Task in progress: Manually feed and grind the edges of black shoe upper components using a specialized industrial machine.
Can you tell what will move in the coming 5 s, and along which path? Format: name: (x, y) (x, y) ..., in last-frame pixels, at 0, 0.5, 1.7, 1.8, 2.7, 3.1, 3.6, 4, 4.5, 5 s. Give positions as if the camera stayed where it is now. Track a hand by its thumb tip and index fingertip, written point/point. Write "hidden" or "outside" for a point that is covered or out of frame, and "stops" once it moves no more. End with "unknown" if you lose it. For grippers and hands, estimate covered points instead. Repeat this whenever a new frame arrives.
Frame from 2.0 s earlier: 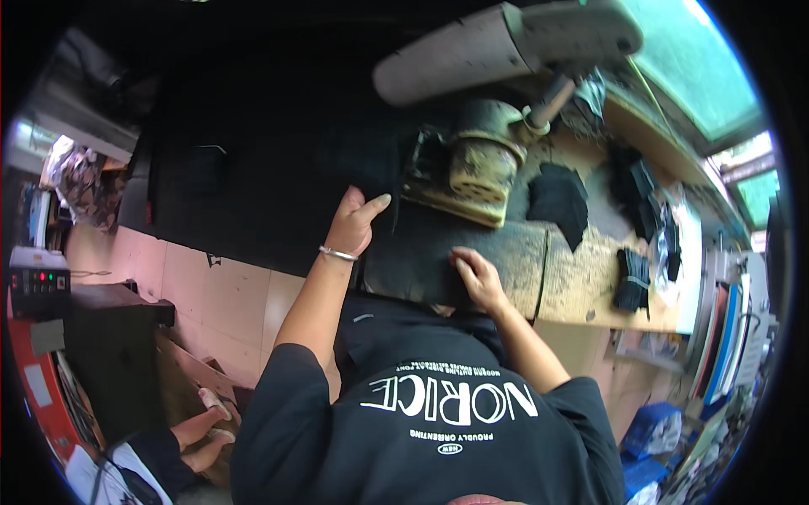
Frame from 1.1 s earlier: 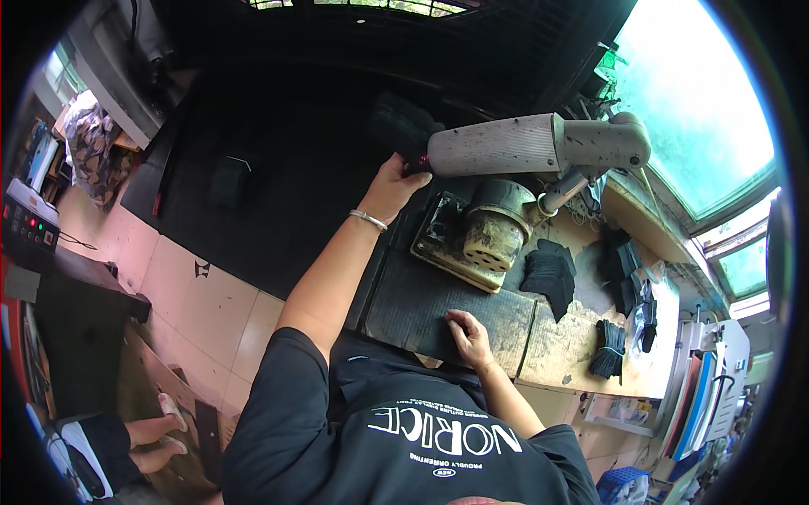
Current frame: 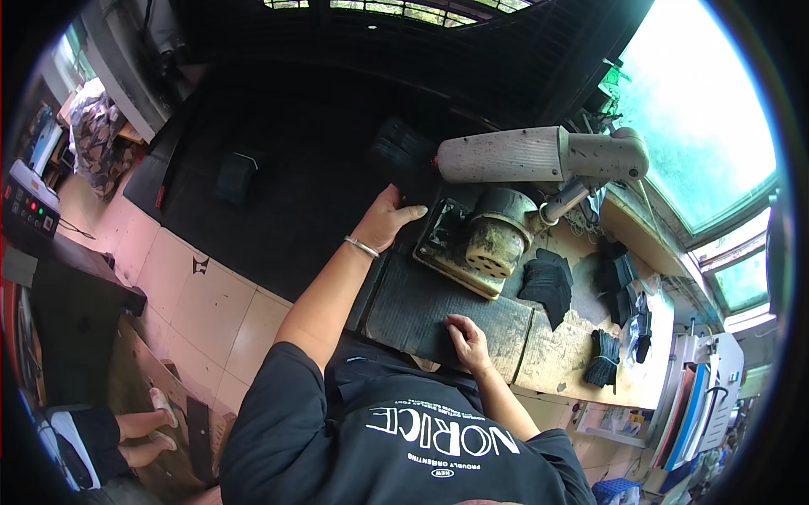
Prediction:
stack of black shoe upper pieces: (403, 159) (402, 165) (431, 155) (433, 159) (442, 190) (438, 174) (417, 147) (419, 152) (440, 182) (439, 192)
left hand: (424, 212)/(426, 179) (422, 219)/(425, 188) (439, 206)/(445, 179) (443, 210)/(447, 185) (446, 233)/(452, 207) (443, 223)/(448, 198) (432, 197)/(434, 166) (434, 206)/(438, 176) (443, 229)/(449, 202) (443, 237)/(451, 207)

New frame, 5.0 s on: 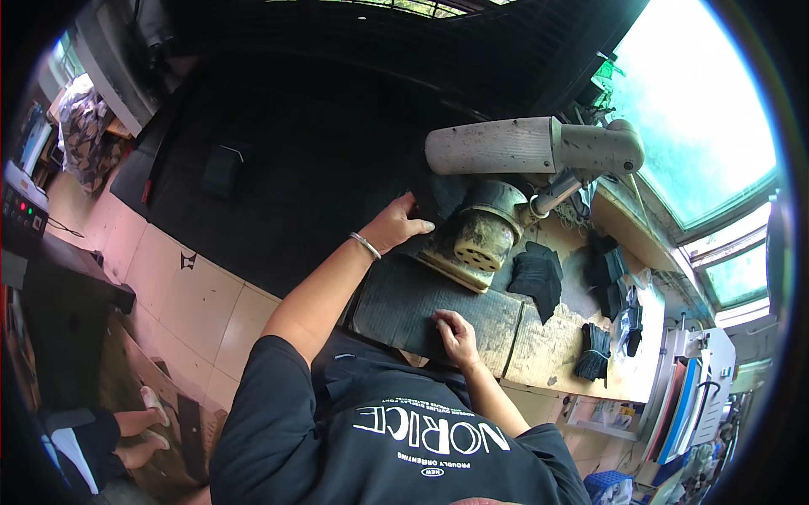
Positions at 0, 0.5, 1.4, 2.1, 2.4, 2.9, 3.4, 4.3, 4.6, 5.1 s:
stack of black shoe upper pieces: (427, 184) (406, 147) (426, 181) (426, 185) (401, 154) (397, 154) (424, 189) (388, 151) (395, 158) (420, 195)
left hand: (430, 230)/(439, 200) (419, 200)/(423, 169) (429, 223)/(435, 194) (426, 227)/(434, 192) (416, 207)/(420, 169) (414, 209)/(417, 173) (424, 233)/(432, 198) (404, 204)/(405, 167) (409, 214)/(413, 177) (417, 238)/(426, 200)

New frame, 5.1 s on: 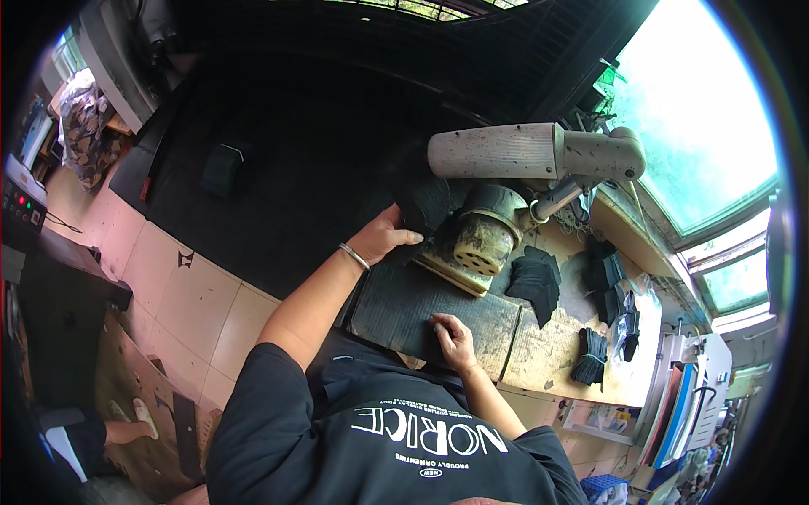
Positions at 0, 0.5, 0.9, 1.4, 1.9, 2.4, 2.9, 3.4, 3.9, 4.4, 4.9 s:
stack of black shoe upper pieces: (421, 198) (412, 185) (386, 153) (405, 178) (420, 206) (393, 167) (391, 165) (405, 190) (414, 208) (408, 170) (421, 168)
left hand: (418, 241)/(427, 203) (413, 232)/(422, 196) (399, 209)/(404, 174) (407, 229)/(418, 195) (414, 253)/(426, 214) (400, 220)/(407, 188) (399, 220)/(406, 191) (400, 239)/(415, 208) (404, 252)/(420, 229) (404, 212)/(410, 180) (405, 205)/(413, 165)

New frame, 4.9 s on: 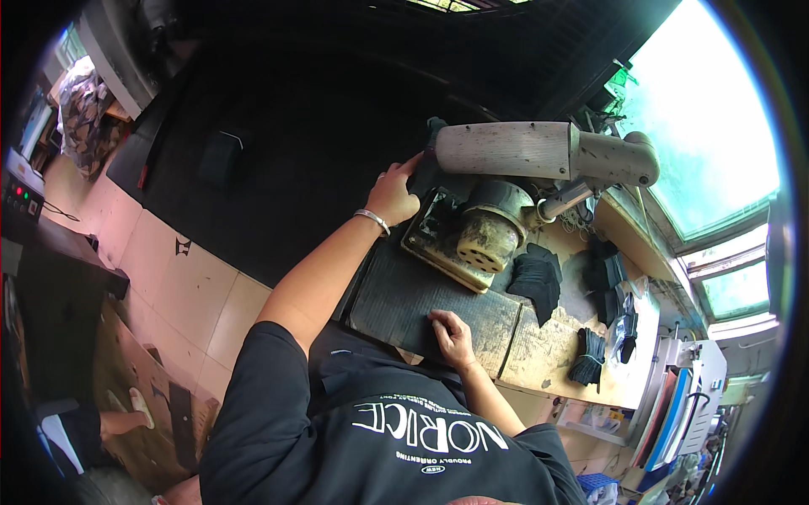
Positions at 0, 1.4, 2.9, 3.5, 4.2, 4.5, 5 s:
stack of black shoe upper pieces: (426, 160) (417, 184) (411, 202) (442, 292) (425, 299) (423, 314) (438, 302)
left hand: (409, 197)/(418, 157) (396, 222)/(413, 175) (403, 236)/(410, 206) (400, 309)/(430, 284) (407, 302)/(437, 277) (416, 326)/(432, 290) (422, 313)/(423, 285)
right hand: (437, 323)/(434, 315) (436, 322)/(433, 314) (437, 324)/(434, 316) (437, 328)/(469, 284) (430, 313)/(439, 290) stops

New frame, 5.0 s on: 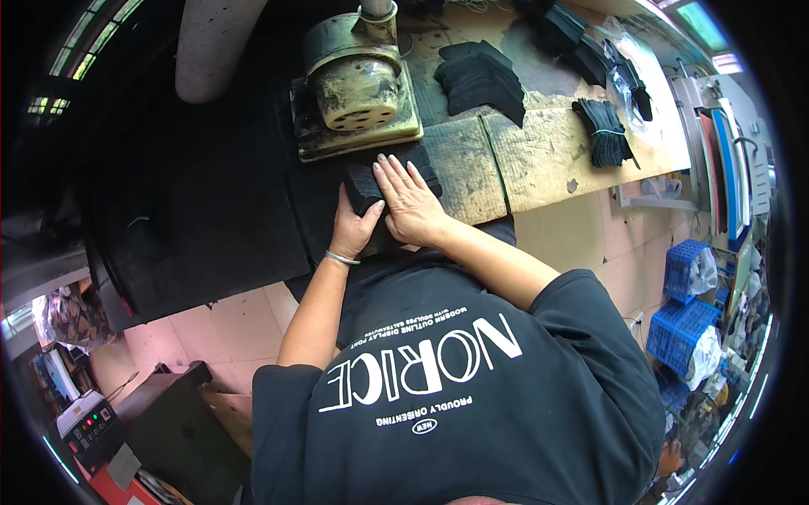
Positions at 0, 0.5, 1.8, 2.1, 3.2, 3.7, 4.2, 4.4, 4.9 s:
stack of black shoe upper pieces: (387, 181) (389, 184) (193, 73) (186, 77) (164, 125) (168, 132) (180, 100) (183, 91) (195, 74)
left hand: (380, 203)/(361, 176) (378, 204)/(363, 181) (209, 100)/(175, 97) (204, 104)/(168, 102) (181, 154)/(152, 151) (186, 161)/(156, 158) (199, 128)/(166, 124) (203, 118)/(171, 115) (215, 103)/(179, 97)

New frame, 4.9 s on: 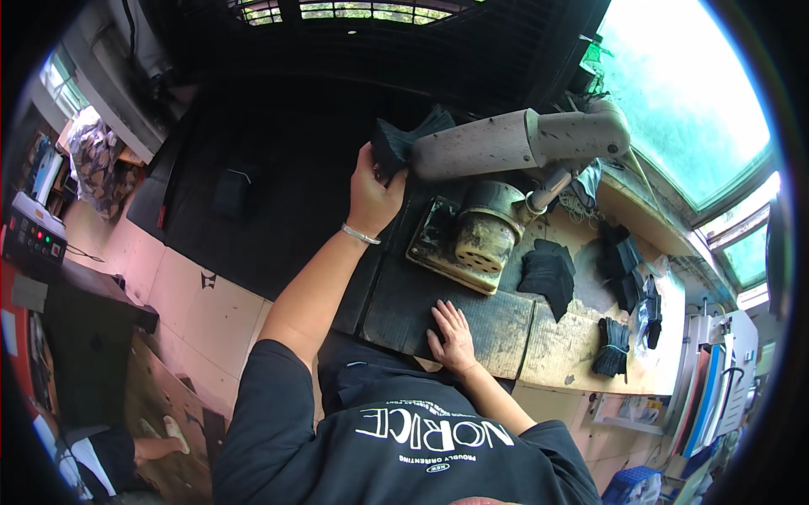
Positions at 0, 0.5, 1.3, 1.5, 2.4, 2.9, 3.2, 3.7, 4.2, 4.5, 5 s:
stack of black shoe upper pieces: (410, 139) (388, 148) (366, 167) (370, 167) (406, 147) (389, 154) (375, 164) (372, 174) (400, 154) (405, 154) (386, 165)
left hand: (405, 171)/(387, 142) (385, 179)/(366, 151) (362, 199)/(345, 175) (367, 196)/(350, 172) (409, 177)/(394, 150) (387, 186)/(370, 159) (373, 195)/(356, 168) (367, 203)/(351, 176) (399, 186)/(383, 155) (408, 184)/(392, 153) (387, 194)/(372, 165)

